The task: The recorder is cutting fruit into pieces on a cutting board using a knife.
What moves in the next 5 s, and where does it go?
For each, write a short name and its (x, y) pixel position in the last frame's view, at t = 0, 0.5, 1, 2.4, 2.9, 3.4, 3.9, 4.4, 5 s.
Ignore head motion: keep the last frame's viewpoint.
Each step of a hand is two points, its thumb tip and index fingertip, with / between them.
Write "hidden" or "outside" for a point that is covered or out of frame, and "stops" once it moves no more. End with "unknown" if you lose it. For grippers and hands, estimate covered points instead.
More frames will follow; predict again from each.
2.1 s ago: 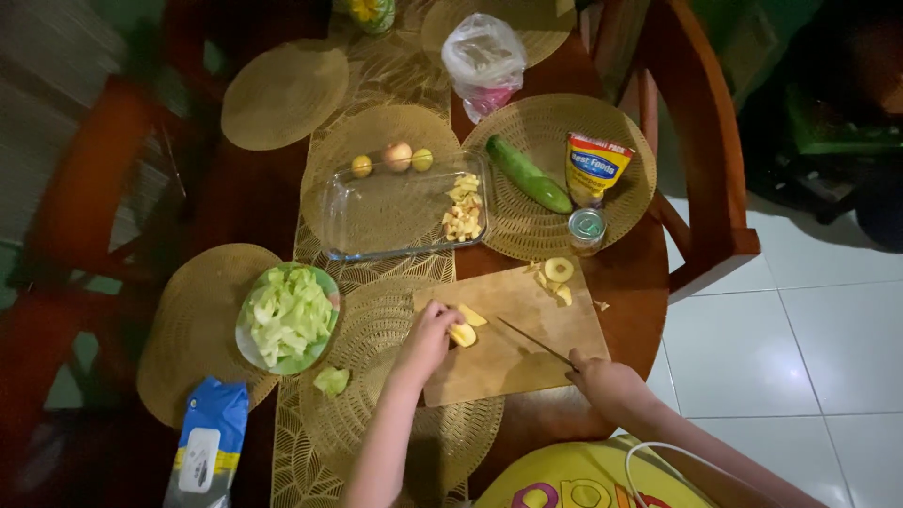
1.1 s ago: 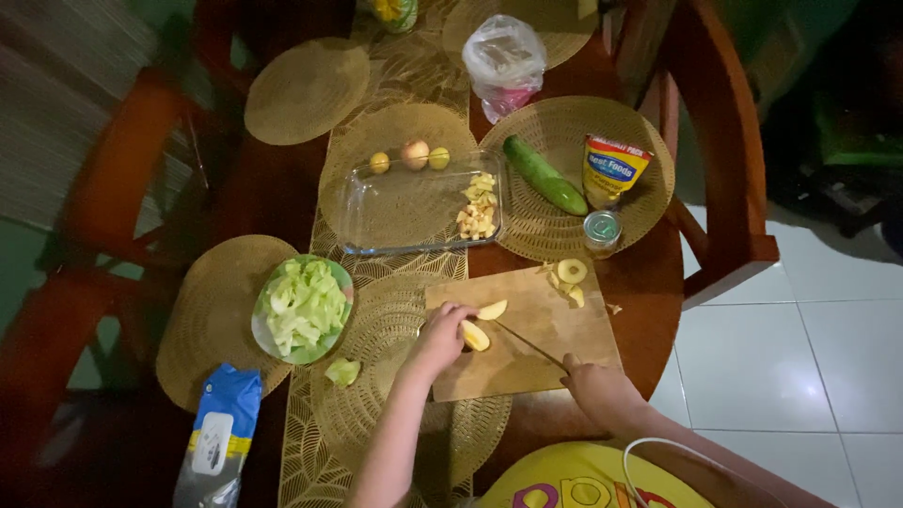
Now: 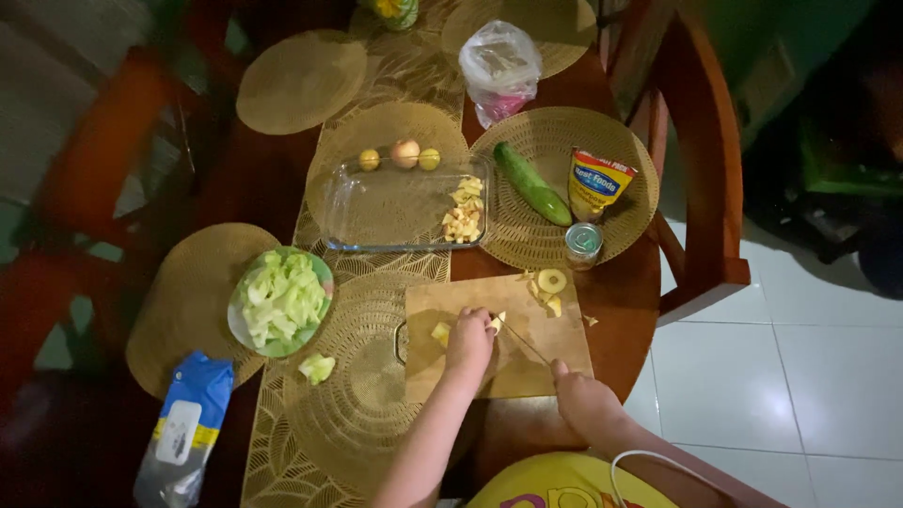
kitchen knife with dark handle: (531, 349) (550, 355) (536, 348) (522, 355) (533, 363) (518, 352) (518, 350) (524, 354) (514, 352)
left hand: (493, 329)/(489, 326) (490, 331)/(490, 326) (487, 333)/(487, 324) (483, 330)/(481, 323) (481, 327)/(480, 324) (478, 325)/(474, 316) (475, 318)/(474, 320) stops
right hand: (567, 390)/(565, 378) (587, 391)/(588, 381) (565, 383)/(575, 375) (548, 395)/(555, 393) (564, 424)/(566, 417) (540, 389)/(552, 382) (547, 390)/(552, 383) (539, 424)/(556, 391) (540, 388)/(546, 383)

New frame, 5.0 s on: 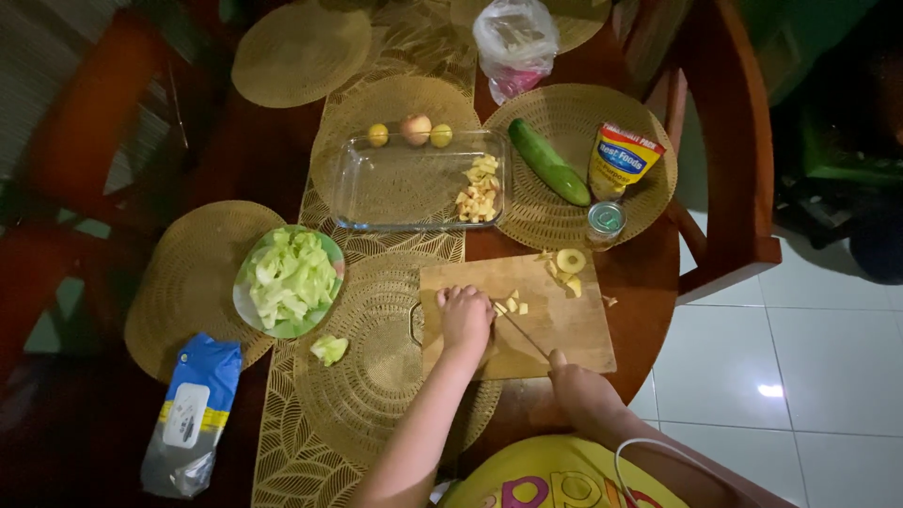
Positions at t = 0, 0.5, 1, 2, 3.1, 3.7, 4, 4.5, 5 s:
kitchen knife with dark handle: (529, 339) (527, 340) (534, 344) (560, 331) (555, 332) (549, 331) (551, 335) (548, 334) (542, 339)
thin peeled apple wedge: (508, 305) (507, 306) (506, 306) (515, 302) (515, 302) (477, 201) (480, 197) hidden hidden
left hand: (490, 310)/(488, 311) (490, 309)/(485, 308) (487, 307)/(485, 311) (518, 315)/(516, 287) (517, 312)/(514, 299) (483, 210)/(477, 200) (482, 197)/(487, 188) (510, 311)/(508, 309) (480, 188)/(482, 189)
right hand: (556, 375)/(562, 370) (553, 382)/(560, 374) (563, 388)/(570, 375) (577, 365)/(588, 365) (591, 378)/(592, 355) (571, 368)/(578, 362) (572, 370)/(582, 368) (572, 389)/(576, 373) unknown

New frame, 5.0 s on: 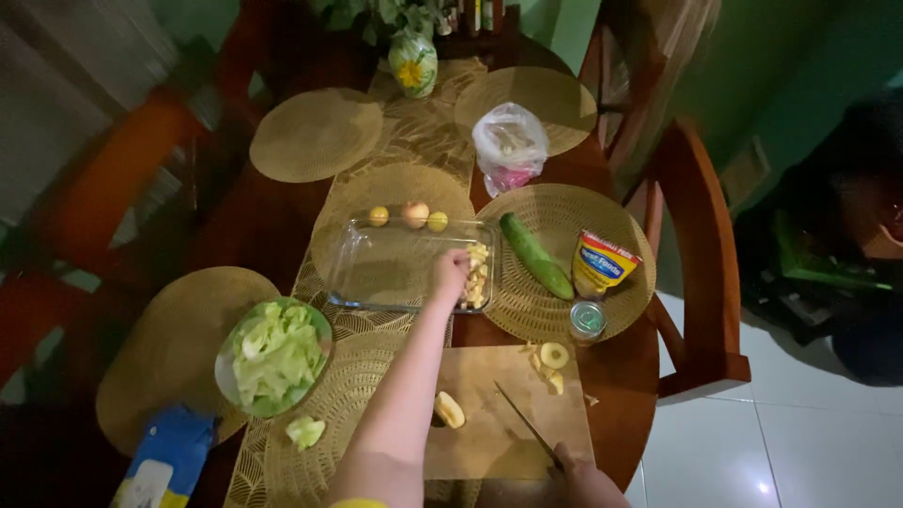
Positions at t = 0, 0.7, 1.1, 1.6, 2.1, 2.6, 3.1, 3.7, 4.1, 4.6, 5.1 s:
kitchen knife with dark handle: (522, 425) (513, 432) (507, 445) (498, 436) (484, 425) (491, 438) (478, 424) (493, 440) (479, 434) (488, 437) (480, 442)
thick peeled apple wedge: (449, 409) (441, 426) (452, 429) (451, 430) (450, 426) (443, 431) (444, 431) (446, 426) stops
left hand: (468, 262)/(470, 263) (439, 428)/(443, 402) (461, 428)/(448, 419) (461, 428)/(446, 421) (458, 429)/(446, 421) (454, 432)/(438, 416) (456, 432)/(443, 424) (452, 428)/(437, 413) stops

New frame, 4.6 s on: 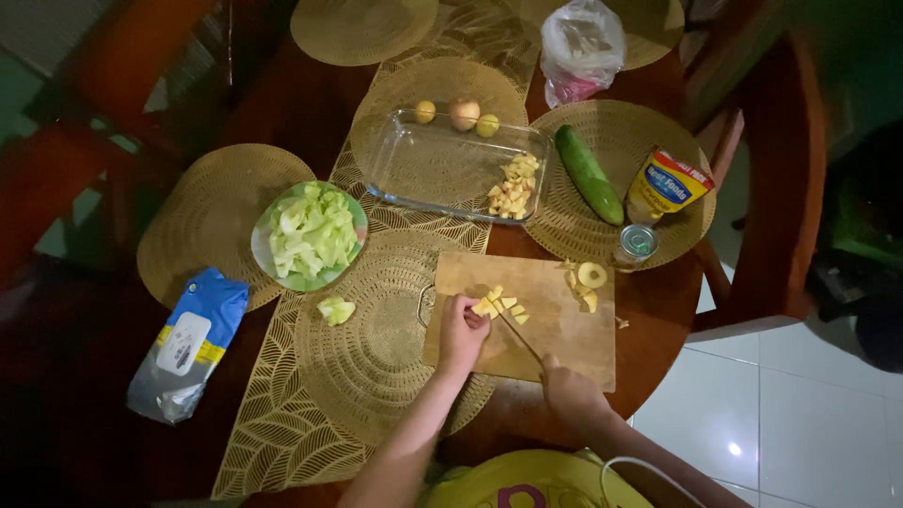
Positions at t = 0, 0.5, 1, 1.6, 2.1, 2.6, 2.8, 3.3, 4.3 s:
kitchen knife with dark handle: (521, 337) (517, 335) (508, 330) (511, 336) (523, 339) (509, 335) (505, 333) stops
right hand: (544, 374)/(552, 368) (540, 373)/(552, 372) (532, 363)/(536, 358) (532, 374)/(539, 367) (539, 395)/(550, 388) (541, 386)/(544, 383) (531, 390)/(531, 386) (533, 389)/(531, 380) (531, 361)/(537, 357)

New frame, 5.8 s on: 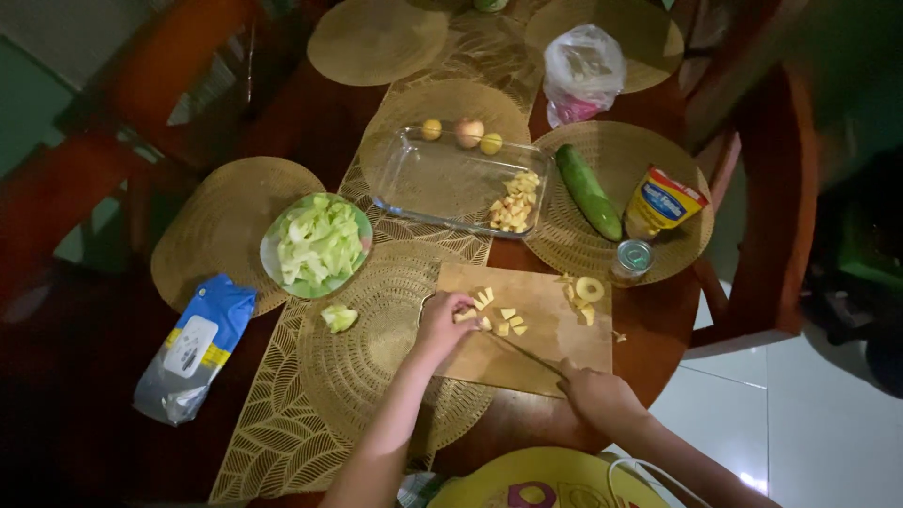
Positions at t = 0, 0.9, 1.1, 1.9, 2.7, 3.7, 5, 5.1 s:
kitchen knife with dark handle: (531, 354) (518, 332) (523, 336) (519, 330) (526, 336) (551, 339) stops
thick peeled apple wedge: (485, 315) (495, 314) (495, 314) (495, 308) (492, 309) (492, 307) (506, 195) (513, 198)
left hand: (480, 322)/(474, 308) (483, 314)/(483, 301) (480, 315)/(481, 295) (488, 306)/(479, 295) (487, 309)/(481, 296) (500, 311)/(497, 304) (498, 187)/(495, 187) (500, 188)/(505, 188)
right hand: (564, 382)/(573, 377) (554, 365)/(560, 353) (559, 369)/(560, 355) (540, 368)/(554, 365) (545, 374)/(558, 370) (577, 360)/(565, 361) (555, 378)/(560, 368) (558, 369)/(559, 363)

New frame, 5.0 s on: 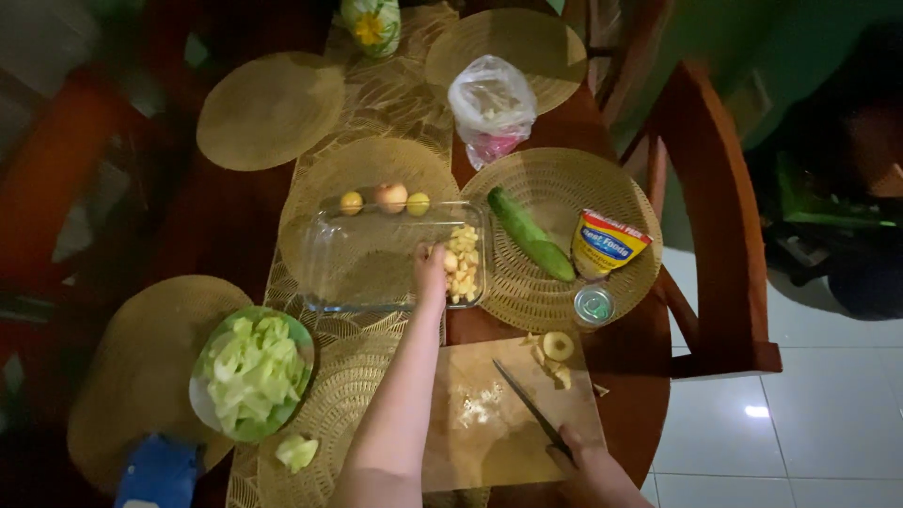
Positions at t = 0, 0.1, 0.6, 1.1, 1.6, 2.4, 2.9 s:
kitchen knife with dark handle: (533, 409) (534, 409) (533, 413) (525, 409) (515, 411) (520, 416) (524, 422)
left hand: (441, 247)/(437, 245) (443, 248)/(448, 243) (422, 248)/(430, 238) (454, 266)/(456, 253) (460, 260)/(457, 257) (462, 262)/(457, 256) (470, 268)/(462, 258)
right hand: (553, 448)/(555, 430) (553, 441)/(553, 429) (553, 458)/(563, 448) (544, 455)/(550, 436) (538, 455)/(543, 425) (541, 464)/(547, 447) (544, 470)/(550, 459)

